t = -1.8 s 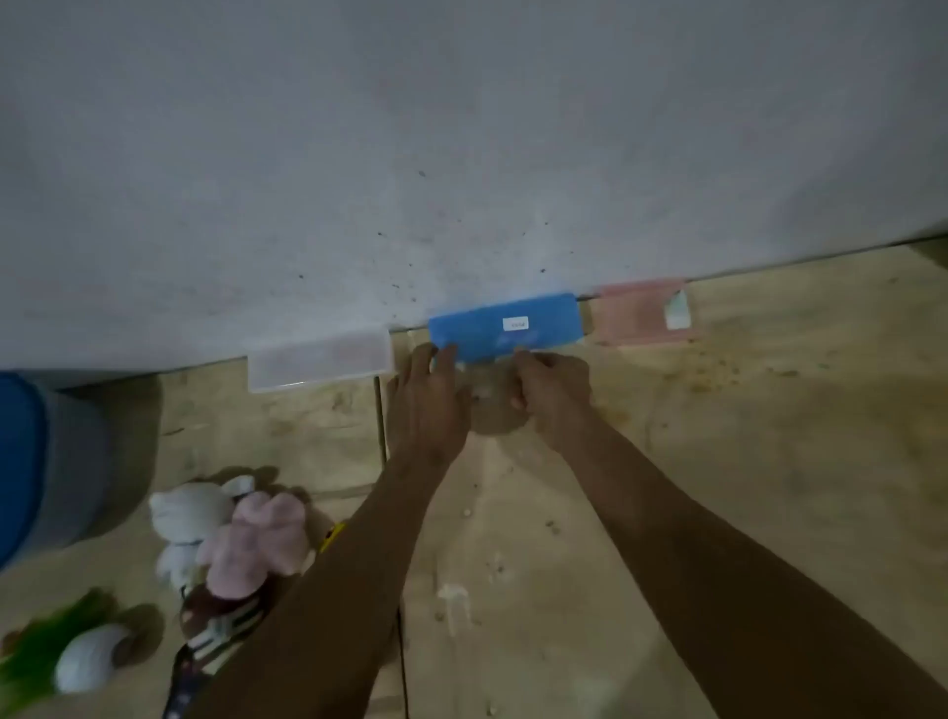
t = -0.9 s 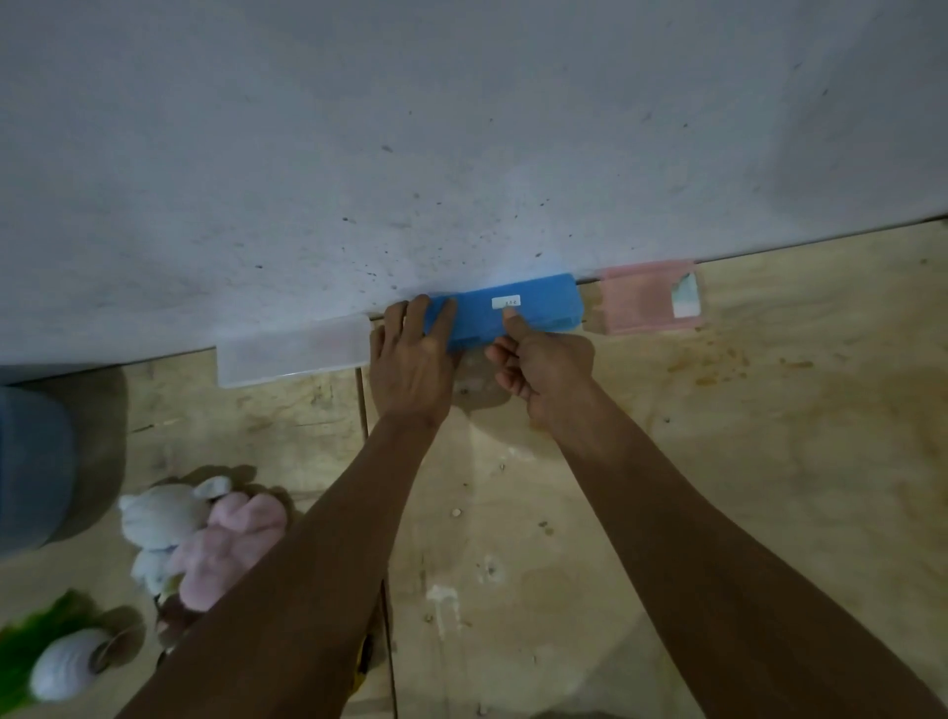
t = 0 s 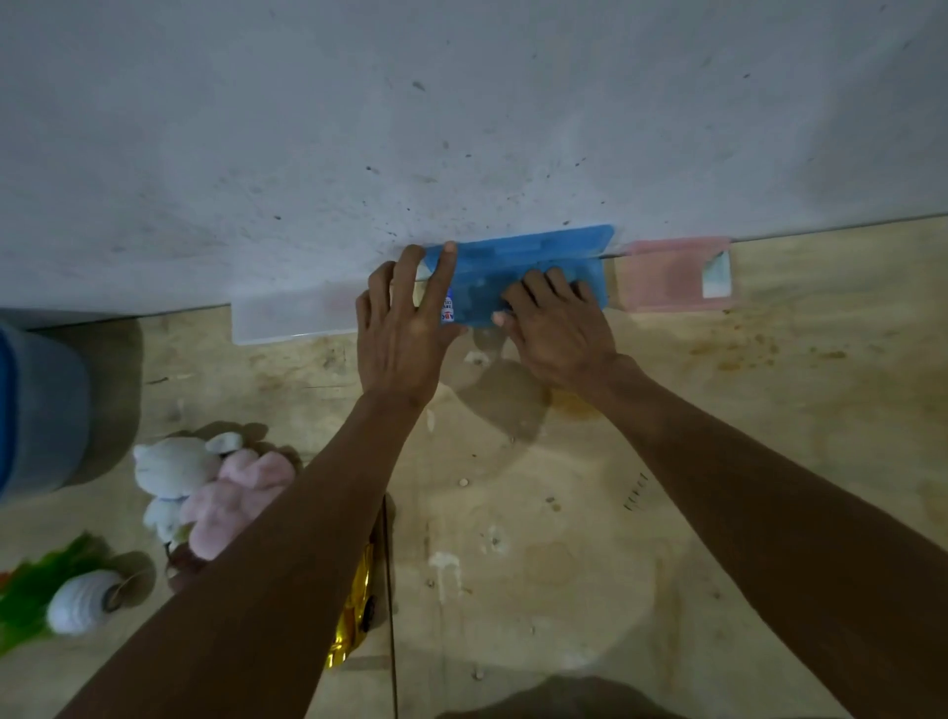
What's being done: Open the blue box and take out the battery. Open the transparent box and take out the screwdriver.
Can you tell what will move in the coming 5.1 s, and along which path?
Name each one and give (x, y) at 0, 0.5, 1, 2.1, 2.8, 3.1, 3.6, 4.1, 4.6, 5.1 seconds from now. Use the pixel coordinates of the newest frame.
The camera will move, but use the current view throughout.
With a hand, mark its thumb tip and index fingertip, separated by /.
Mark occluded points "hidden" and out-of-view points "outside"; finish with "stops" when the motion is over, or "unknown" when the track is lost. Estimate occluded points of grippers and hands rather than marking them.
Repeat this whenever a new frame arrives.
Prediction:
left hand: (454, 326)/(438, 249) (453, 326)/(438, 248) (458, 323)/(439, 248) (460, 327)/(439, 251) (456, 331)/(447, 283) (455, 335)/(455, 304) (414, 352)/(421, 304) (259, 360)/(255, 308) (270, 353)/(263, 313) (251, 351)/(239, 290)
right hand: (503, 312)/(521, 303) (472, 305)/(464, 295) (482, 297)/(499, 286) (497, 372)/(520, 364) (568, 300)/(580, 269) (559, 318)/(566, 287) (523, 339)/(528, 309) (307, 356)/(315, 360) (305, 326)/(294, 345) (288, 296)/(290, 312)

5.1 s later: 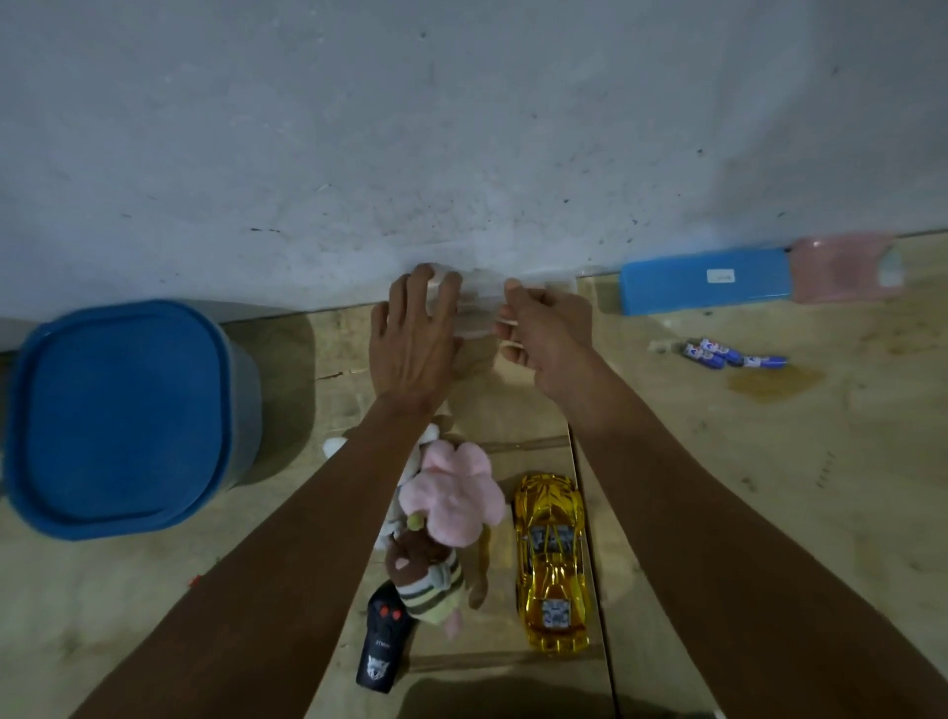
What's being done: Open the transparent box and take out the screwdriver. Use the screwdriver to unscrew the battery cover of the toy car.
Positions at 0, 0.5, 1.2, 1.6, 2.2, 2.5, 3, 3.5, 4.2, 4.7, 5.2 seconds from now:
transparent plastic box: (492, 299) (500, 290) (499, 301) (507, 306) (510, 314) stops
red and clear screwdriver: hidden (480, 306) (487, 331) (600, 335) (729, 443) (776, 483) (914, 553) outside hidden hidden hidden
gold toy car with black underside: (551, 562) (551, 562) (551, 562) (551, 562) (541, 517) (536, 518) (718, 589) (804, 660) outside outside outside
black battery cover: hidden hidden hidden hidden hidden hidden hidden (867, 707) outside outside outside
left hand: (440, 342)/(442, 281) (445, 343)/(431, 271) (457, 355)/(439, 269) (463, 358)/(438, 267) (617, 563)/(580, 506) (593, 569)/(573, 507) (778, 630)/(796, 571) outside/(806, 615) outside outside outside
right hand: (507, 284)/(505, 300) (513, 319)/(490, 294) (515, 328)/(507, 314) (600, 331)/(591, 339) (733, 432)/(714, 442) (780, 482)/(761, 479) (920, 560)/(885, 546) outside unknown

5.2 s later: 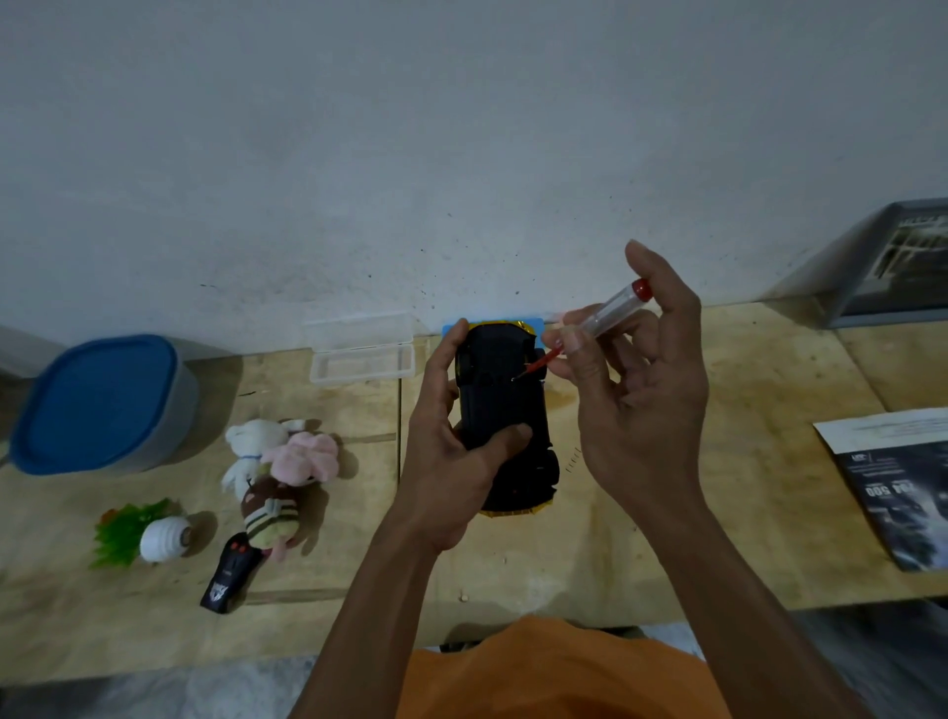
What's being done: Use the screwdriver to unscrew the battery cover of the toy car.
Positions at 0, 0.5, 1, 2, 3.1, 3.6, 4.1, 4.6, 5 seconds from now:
red and clear screwdriver: (584, 331) (572, 321) (544, 317) (514, 325) (404, 395) (390, 465) (395, 481) (446, 433) (524, 417)
gold toy car with black underside: (504, 417) (495, 409) (493, 411) (475, 430) (374, 507) (361, 507) (374, 523) (409, 481) (418, 468)
black battery cover: (505, 409) (498, 402) (497, 404) (479, 420) (395, 493) (379, 498) (384, 511) (419, 478) (503, 453)
left hand: (523, 436)/(471, 324) (514, 428)/(463, 316) (514, 431)/(466, 320) (499, 448)/(449, 341) (412, 530)/(360, 408) (398, 549)/(354, 415) (406, 563)/(364, 434) (436, 522)/(395, 414) (438, 503)/(398, 415)
right hand: (580, 325)/(636, 250) (570, 317)/(622, 243) (543, 316)/(571, 234) (519, 306)/(537, 231) (408, 373)/(425, 315) (374, 470)/(360, 458) (380, 482)/(366, 473) (423, 448)/(419, 440) (506, 428)/(505, 429)

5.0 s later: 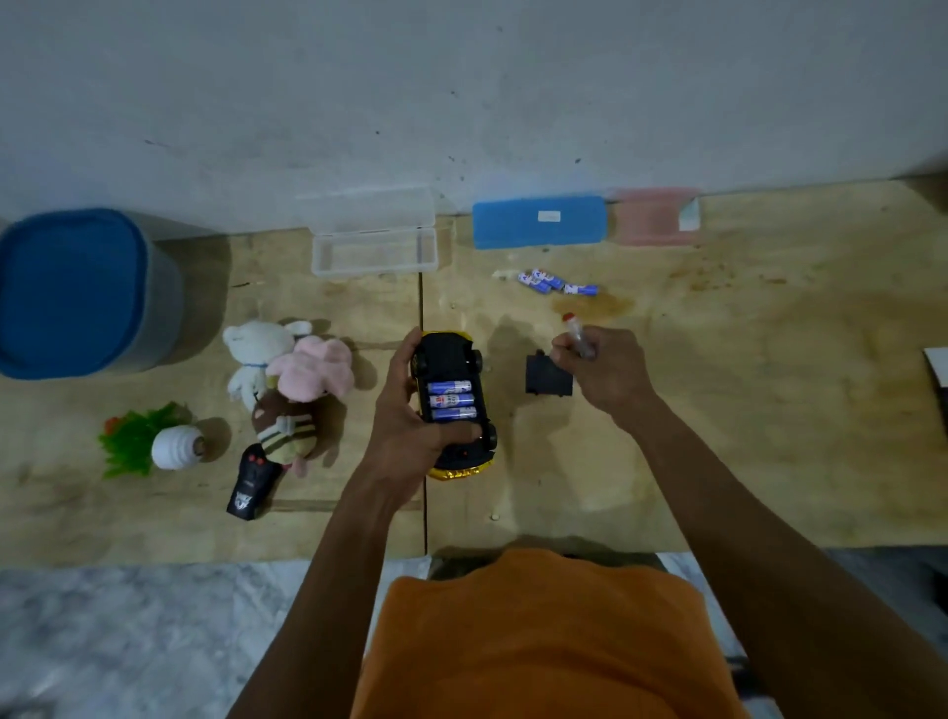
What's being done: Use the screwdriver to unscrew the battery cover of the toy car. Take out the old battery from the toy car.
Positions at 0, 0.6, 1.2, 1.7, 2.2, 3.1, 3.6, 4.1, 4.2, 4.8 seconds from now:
red and clear screwdriver: (581, 341) (552, 386) (581, 395) stops
gold toy car with black underside: (453, 405) (454, 411) (452, 425) (446, 404) (452, 413) (459, 427) (460, 431) (463, 436) (464, 436) (452, 428)
black battery cover: (548, 375) (527, 414) stops
blue and white battery: (450, 387) (452, 391) (443, 425) (423, 427) (424, 448) (417, 458) (460, 463) (449, 451) (456, 454) (495, 469)
blue and white battery: (452, 400) (455, 405) (445, 439) (427, 443) (425, 470) (414, 479) (408, 491) (409, 487) (409, 487) (486, 465)
blue and white battery: (453, 414) (457, 418) (448, 455) (430, 460) (429, 487) (427, 494) (422, 500) (431, 505) (432, 503) (420, 500)
left hand: (477, 444)/(427, 336) (478, 447)/(429, 342) (469, 486)/(420, 368) (454, 495)/(394, 361) (459, 515)/(389, 381) (454, 536)/(400, 389) (450, 547)/(399, 392) (450, 554)/(406, 398) (451, 552)/(406, 398) (444, 558)/(388, 395)
right hand: (556, 349)/(554, 350) (532, 398)/(542, 401) (570, 404)/(586, 388) (462, 435)/(450, 424) (465, 456)/(450, 436) (405, 468)/(413, 422) (410, 465)/(412, 473) (408, 477)/(414, 478) (410, 479)/(409, 480) (471, 406)/(456, 438)

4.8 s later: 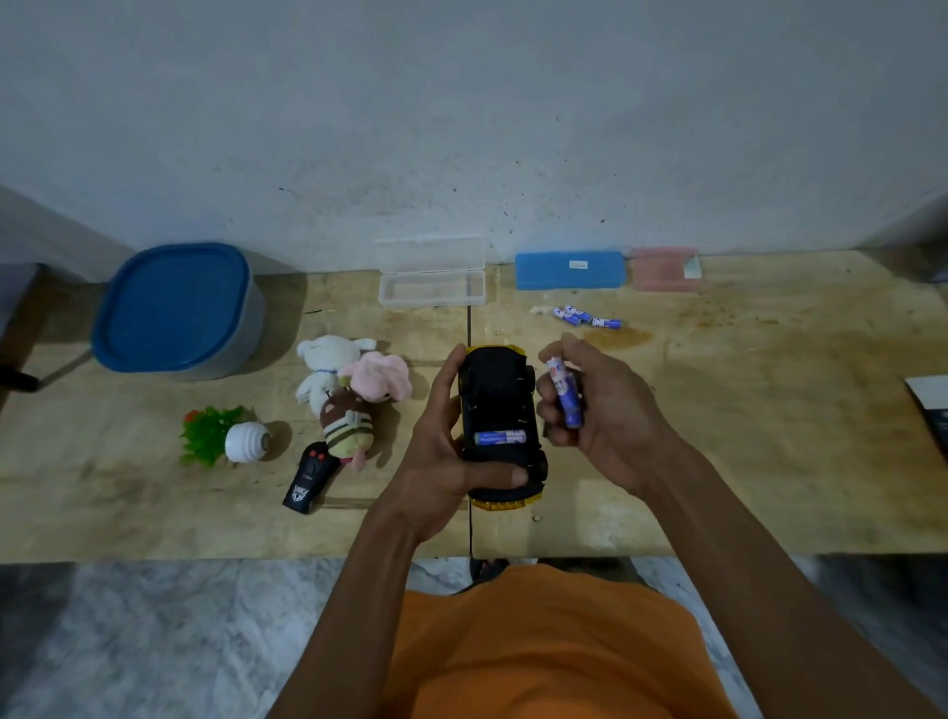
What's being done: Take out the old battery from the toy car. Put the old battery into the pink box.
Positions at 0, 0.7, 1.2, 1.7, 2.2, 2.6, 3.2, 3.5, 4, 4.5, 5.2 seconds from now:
gold toy car with black underside: (501, 426) (490, 415) (488, 418) (491, 424) (497, 438) (503, 431) (496, 432) (481, 415) stops
blue and white battery: (572, 394) (570, 417) (569, 433) (555, 424) (608, 377) (599, 391) (704, 367) hidden hidden hidden (704, 276)
blue and white battery: (564, 391) hidden hidden hidden (603, 379) (599, 392) hidden hidden hidden hidden (702, 274)
blue and white battery: (501, 437) (495, 431) (491, 428) (490, 431) (600, 372) (598, 384) hidden hidden hidden hidden (694, 269)
left hand: (523, 484)/(475, 354) (517, 478)/(461, 346) (512, 476)/(456, 352) (518, 481)/(464, 358) (522, 468)/(480, 375) (529, 458)/(492, 369) (551, 413)/(497, 346) (635, 309)/(611, 275) (651, 287)/(644, 255) (645, 288)/(637, 256) (648, 287)/(647, 229)
right hand: (553, 345)/(542, 368) (528, 420)/(515, 427) (520, 417)/(512, 420) (499, 412)/(500, 409) (590, 334)/(579, 345) (586, 340)/(582, 359) (666, 340)/(674, 354) (704, 293)/(705, 301) (682, 270)/(678, 293) (686, 267)/(685, 283) (697, 247)/(697, 247)

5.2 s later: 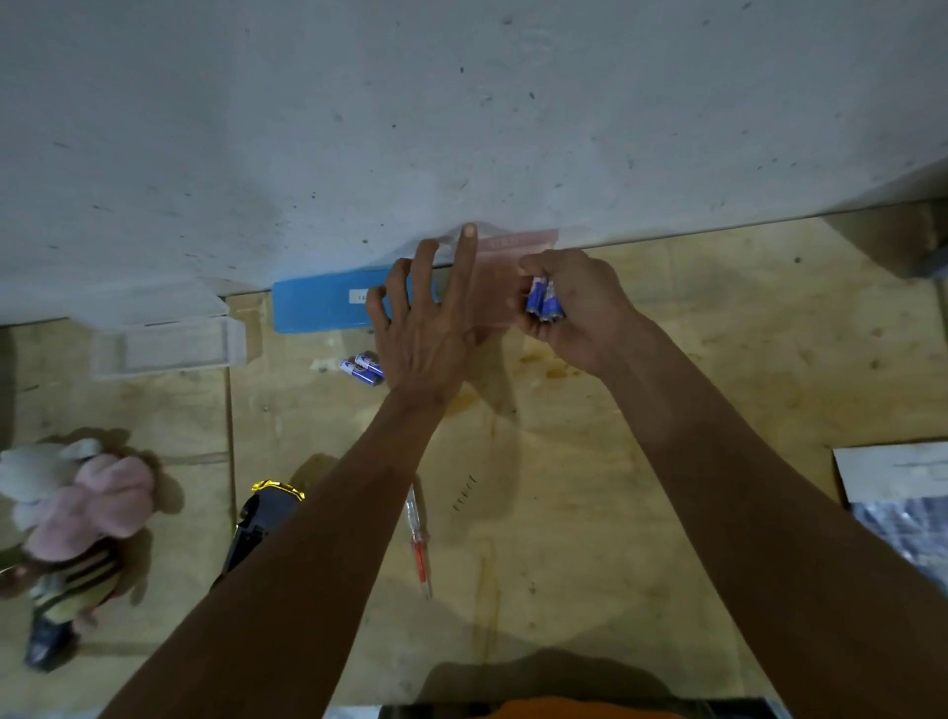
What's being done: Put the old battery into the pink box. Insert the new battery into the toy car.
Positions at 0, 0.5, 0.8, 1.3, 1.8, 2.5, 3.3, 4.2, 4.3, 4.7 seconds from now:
bunch of blue and white batteries: (364, 368) (364, 368) (364, 368) (364, 368) (364, 368) (358, 369) (338, 375) outside outside outside
gold toy car with black underside: (264, 522) (264, 522) (264, 522) (264, 522) (264, 522) (306, 508) (316, 520) (172, 624) (133, 658) outside
blue and white battery: (552, 301) (489, 281) (489, 281) (489, 281) (489, 281) (489, 281) (489, 281) hidden hidden hidden
blue and white battery: (547, 302) (507, 285) (507, 285) (507, 285) (507, 285) (507, 285) (507, 285) hidden hidden hidden
blue and white battery: (535, 295) (486, 301) (486, 301) (486, 301) (486, 301) (486, 301) (486, 301) hidden hidden hidden
pink plastic box: (504, 282) (504, 279) (506, 287) (506, 289) (499, 287) (464, 332) stops
left hand: (479, 314)/(452, 237) (482, 312)/(450, 234) (481, 317)/(463, 257) (488, 324)/(473, 289) (463, 329)/(479, 272) (299, 557)/(240, 489) (319, 583)/(236, 497) outside outside outside
right hand: (525, 271)/(521, 276) (538, 282)/(533, 265) (536, 286)/(541, 250) (532, 315)/(534, 298) (541, 324)/(534, 284) (357, 382)/(366, 347) (324, 379)/(345, 373) outside/(55, 712) outside outside

